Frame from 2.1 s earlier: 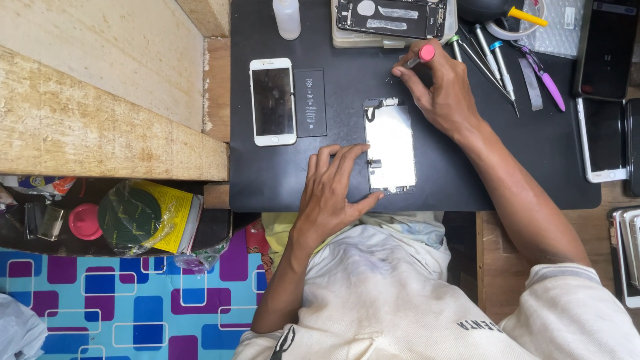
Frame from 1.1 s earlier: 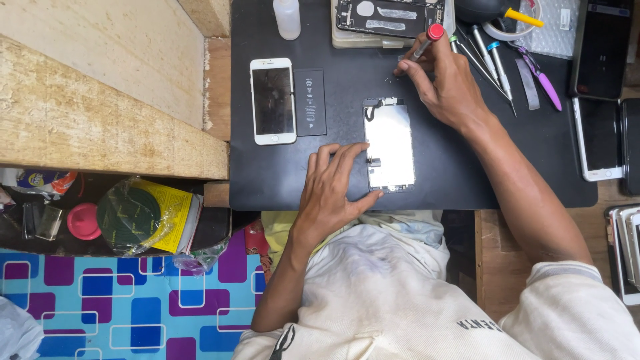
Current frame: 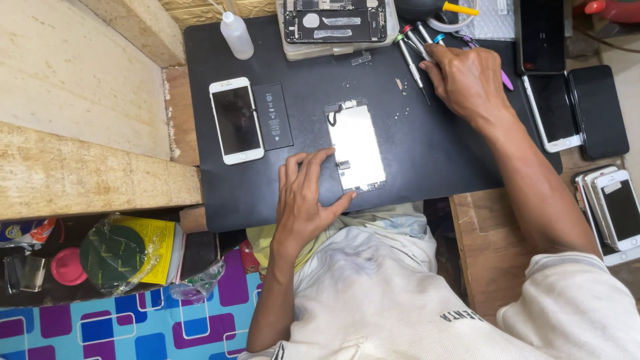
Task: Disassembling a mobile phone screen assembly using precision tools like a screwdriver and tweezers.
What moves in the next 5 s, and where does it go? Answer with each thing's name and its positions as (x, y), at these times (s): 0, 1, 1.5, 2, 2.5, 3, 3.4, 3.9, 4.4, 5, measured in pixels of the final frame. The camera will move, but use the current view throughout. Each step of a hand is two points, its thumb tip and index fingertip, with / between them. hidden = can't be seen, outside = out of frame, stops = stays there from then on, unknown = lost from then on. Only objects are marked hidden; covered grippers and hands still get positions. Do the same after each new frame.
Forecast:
red-capped precision screwdriver: (419, 45) (385, 60) stops
small silver metal bracket: (348, 104) (346, 103) (344, 105) (343, 105) (340, 89) (338, 73) (336, 78) stops
small earpiece speaker: hidden hidden hidden hidden (345, 104) (345, 104) (345, 104) (345, 104) (347, 117) (341, 118)
phone screen assembly: (355, 146) (355, 146) (355, 146) (355, 146) (355, 146) (355, 146) (355, 146) (355, 146) (354, 159) (355, 160)
left hand: (353, 195)/(331, 150) (350, 196)/(328, 150) (349, 196)/(327, 151) (349, 197)/(327, 151) (349, 197)/(326, 151) (349, 197)/(327, 152) (350, 196)/(327, 151) (348, 198)/(328, 154) (360, 218)/(335, 162) (341, 131)/(336, 102)
right hand: (431, 61)/(432, 48) (359, 104)/(356, 95) (356, 105)/(356, 100) (352, 107)/(351, 100) (356, 89)/(354, 85) (349, 67)/(348, 65) (363, 72)/(358, 69) (361, 113)/(361, 96) (359, 121)/(356, 111) (351, 118)/(346, 110)

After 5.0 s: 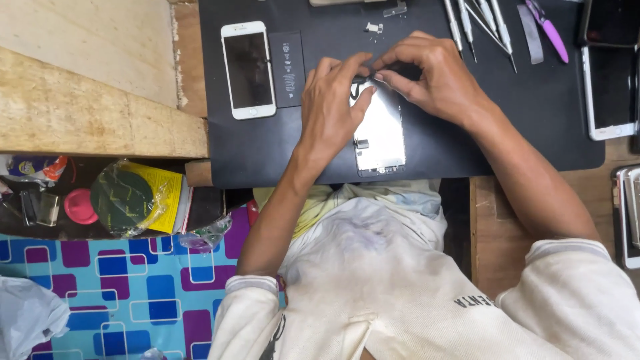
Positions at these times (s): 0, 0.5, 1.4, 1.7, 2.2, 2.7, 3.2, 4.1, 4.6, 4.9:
small earpiece speaker: (371, 75) (375, 75) (377, 71) (380, 65) (368, 56) (355, 45) stops
left hand: (368, 91)/(368, 56) (366, 80)/(372, 53) (363, 79)/(369, 52) (363, 80)/(368, 51) (362, 79)/(370, 49) (361, 80)/(366, 61) (353, 97)/(357, 75) (354, 156)/(358, 127) stops
right hand: (381, 77)/(378, 67) (387, 82)/(383, 66) (387, 70)/(387, 62) (392, 68)/(387, 56) (379, 50)/(373, 42) (399, 51)/(391, 41) (413, 106)/(410, 95) (382, 169)/(381, 154) (383, 167)/(379, 155) (377, 166)/(377, 159)

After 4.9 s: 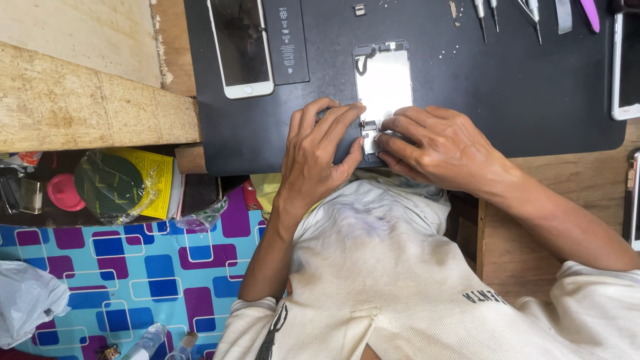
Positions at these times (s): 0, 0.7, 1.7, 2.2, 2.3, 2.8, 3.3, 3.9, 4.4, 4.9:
thin metal screen backplate: (385, 98) (386, 98) (386, 99) (387, 101) (388, 103) (391, 104) (397, 106) (391, 105) (388, 110) (389, 116)
left hand: (362, 136)/(366, 107) (362, 139)/(368, 106) (362, 141)/(369, 108) (367, 148)/(376, 116) (367, 150)/(377, 119) (364, 154)/(374, 123) (363, 158)/(372, 114) (359, 116)/(359, 79) (357, 121)/(356, 84) (358, 124)/(356, 90)
right hand: (384, 147)/(383, 139) (389, 148)/(393, 139) (395, 146)/(390, 143) (393, 151)/(389, 149) (394, 148)/(389, 146) (392, 154)/(391, 160) (391, 166)/(389, 171) (394, 163)/(387, 165) (393, 166)/(383, 170) (390, 177)/(382, 179)

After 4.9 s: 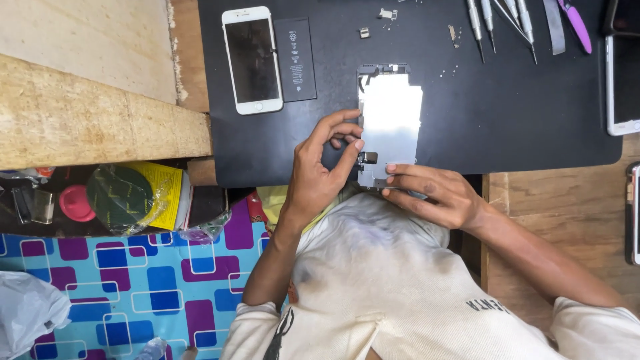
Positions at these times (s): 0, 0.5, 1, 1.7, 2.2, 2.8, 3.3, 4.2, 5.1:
thin metal screen backplate: (390, 135) (397, 133) (392, 134) (388, 140) (315, 45) (306, 48) (311, 38) stops
phone screen assembly: (384, 120) (384, 120) (384, 120) (384, 120) (384, 120) (384, 120) (384, 120) (394, 121) (403, 128)
left hand: (360, 142)/(358, 110) (372, 167)/(362, 109) (369, 156)/(360, 105) (368, 161)/(353, 107) (305, 74)/(281, 34) (291, 69)/(267, 23) (373, 103)/(376, 69) (367, 96)/(379, 63) (381, 96)/(402, 47)
right hand: (392, 192)/(384, 194) (393, 191)/(385, 193) (393, 193)/(386, 195) (389, 203)/(384, 203) (355, 95)/(338, 90) (414, 105)/(410, 100) (417, 117)/(418, 111) (403, 177)/(410, 167) (551, 45)/(565, 44)

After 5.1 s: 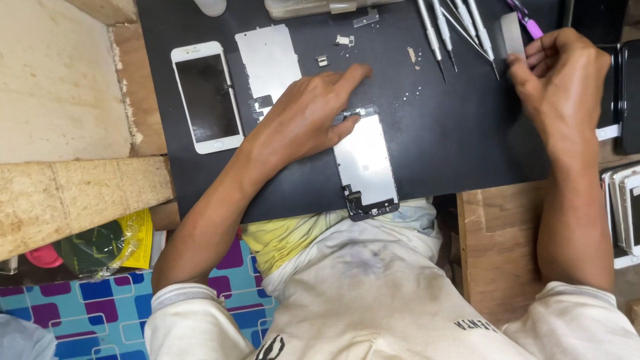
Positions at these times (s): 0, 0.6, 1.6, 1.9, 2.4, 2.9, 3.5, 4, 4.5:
phone screen assembly: (365, 163) (362, 159) (353, 147) (354, 150) (352, 152) (349, 154) stops
flat metal pry tool: (512, 38) (402, 43) (373, 84) (374, 87) (367, 88) (361, 95) (354, 116) stops
left hand: (347, 121)/(362, 73) (340, 115)/(346, 107) (341, 120)/(342, 113) stops
right hand: (518, 57)/(531, 56) (403, 72)/(408, 55) (383, 114)/(397, 100) (385, 115)/(401, 98) (382, 117)/(407, 93) (379, 121)/(400, 104) (375, 133)/(389, 134) (380, 135)/(385, 136) (384, 132)/(386, 131)

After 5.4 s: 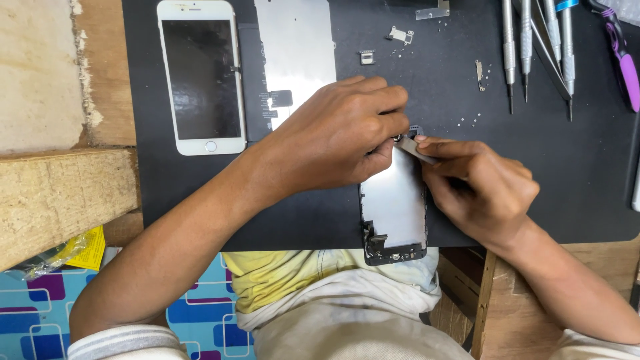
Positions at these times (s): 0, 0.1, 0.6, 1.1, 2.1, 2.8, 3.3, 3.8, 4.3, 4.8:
flat metal pry tool: (426, 156) (440, 159) (505, 122) (523, 110) (466, 149) (418, 142) (415, 140) (407, 145) stops
right hand: (424, 161)/(442, 178) (428, 161)/(448, 168) (499, 132)/(506, 110) (538, 106)/(529, 110) (434, 153)/(442, 143) (433, 148)/(431, 145) (436, 147)/(430, 140) (426, 157)/(424, 156) (425, 152)/(422, 156) (425, 151)/(421, 153)

